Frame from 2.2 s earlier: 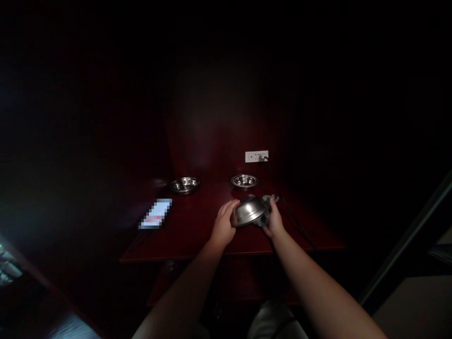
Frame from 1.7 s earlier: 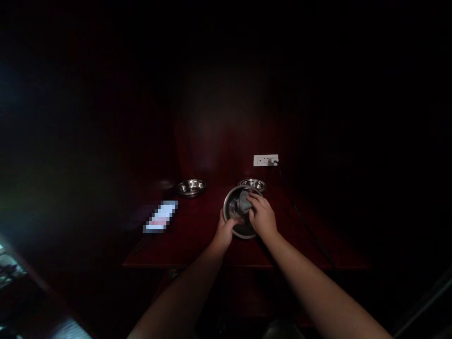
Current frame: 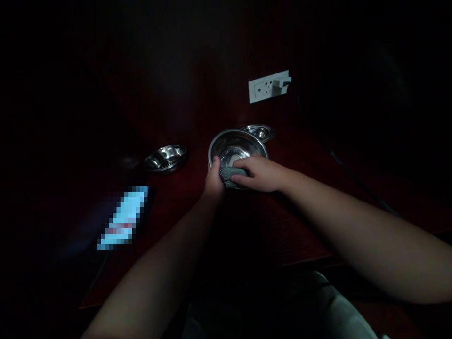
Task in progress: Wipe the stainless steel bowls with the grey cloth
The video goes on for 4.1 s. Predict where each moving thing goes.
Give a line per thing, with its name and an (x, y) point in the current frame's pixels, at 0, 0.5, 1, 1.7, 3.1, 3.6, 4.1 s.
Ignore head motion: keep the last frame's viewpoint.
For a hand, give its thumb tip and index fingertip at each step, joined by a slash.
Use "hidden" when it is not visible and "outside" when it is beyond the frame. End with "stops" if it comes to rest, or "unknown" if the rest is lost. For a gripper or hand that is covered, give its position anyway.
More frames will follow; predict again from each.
grey cloth: (232, 176) (238, 178) (240, 164) (236, 167) (241, 169) (225, 177) (231, 181)
right hand: (232, 179)/(237, 180) (241, 188)/(237, 183) (242, 150)/(240, 147) (236, 185)/(231, 155) (247, 158)/(245, 164) (238, 187)/(223, 184) (231, 176)/(224, 178)

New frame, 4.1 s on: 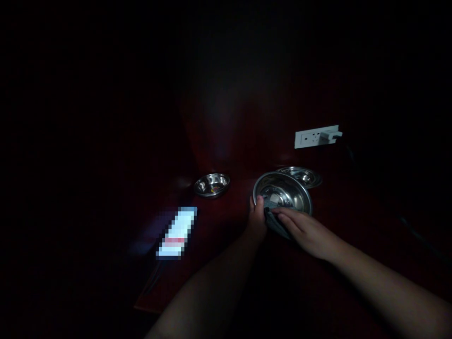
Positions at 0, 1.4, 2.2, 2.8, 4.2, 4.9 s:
grey cloth: (277, 221) (279, 208) stops
right hand: (278, 217)/(268, 215) (272, 227)/(262, 209) (276, 233)/(264, 208) (274, 226)/(262, 209) (279, 227)/(265, 208) (275, 228)/(263, 207)

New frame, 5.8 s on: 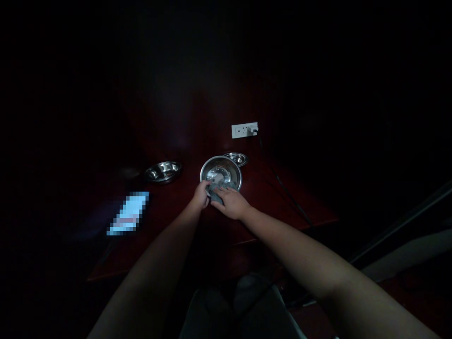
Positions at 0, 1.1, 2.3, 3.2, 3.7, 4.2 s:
grey cloth: (215, 194) (209, 192) (214, 195) (213, 193) (206, 188) (210, 190)
right hand: (211, 204)/(212, 190) (208, 195)/(205, 186) (214, 198)/(214, 196) (215, 197)/(210, 190) (204, 189)/(200, 184) (209, 194)/(203, 183)

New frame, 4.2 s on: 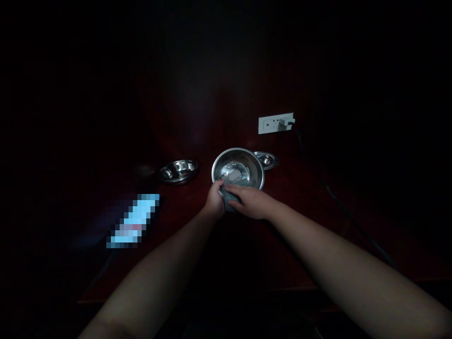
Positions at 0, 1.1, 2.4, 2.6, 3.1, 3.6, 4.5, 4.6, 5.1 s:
left hand: (224, 179)/(231, 180) (225, 176)/(238, 176) (228, 176)/(240, 177) (228, 175)/(240, 178) (229, 177)/(239, 178) (231, 185)/(237, 183) (232, 182)/(238, 179) stops

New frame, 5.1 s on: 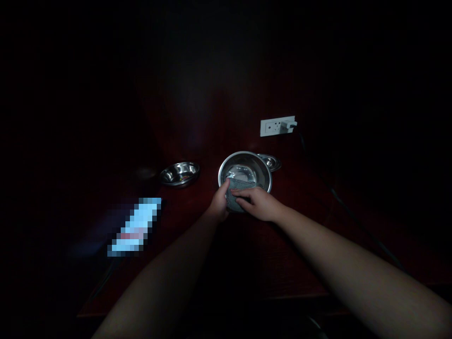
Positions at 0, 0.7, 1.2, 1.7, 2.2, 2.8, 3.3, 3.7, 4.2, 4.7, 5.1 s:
right hand: (237, 202)/(227, 196) (241, 199)/(235, 202) (233, 210)/(228, 191) (236, 213)/(228, 193) (235, 218)/(228, 187) (245, 207)/(230, 184) (244, 210)/(227, 188) (243, 207)/(231, 193) (242, 208)/(227, 188) (240, 207)/(228, 186) (235, 211)/(228, 189)

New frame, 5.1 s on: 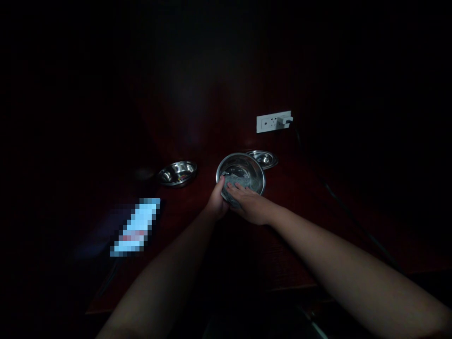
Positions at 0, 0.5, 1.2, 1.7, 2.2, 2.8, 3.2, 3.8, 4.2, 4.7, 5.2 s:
right hand: (232, 208)/(225, 187) (230, 202)/(225, 180) (229, 208)/(224, 186) (230, 215)/(224, 187) (232, 215)/(225, 183) (232, 214)/(224, 186) (231, 215)/(223, 188) (232, 211)/(224, 191) (232, 208)/(226, 194) (233, 203)/(232, 200) (239, 203)/(226, 192)

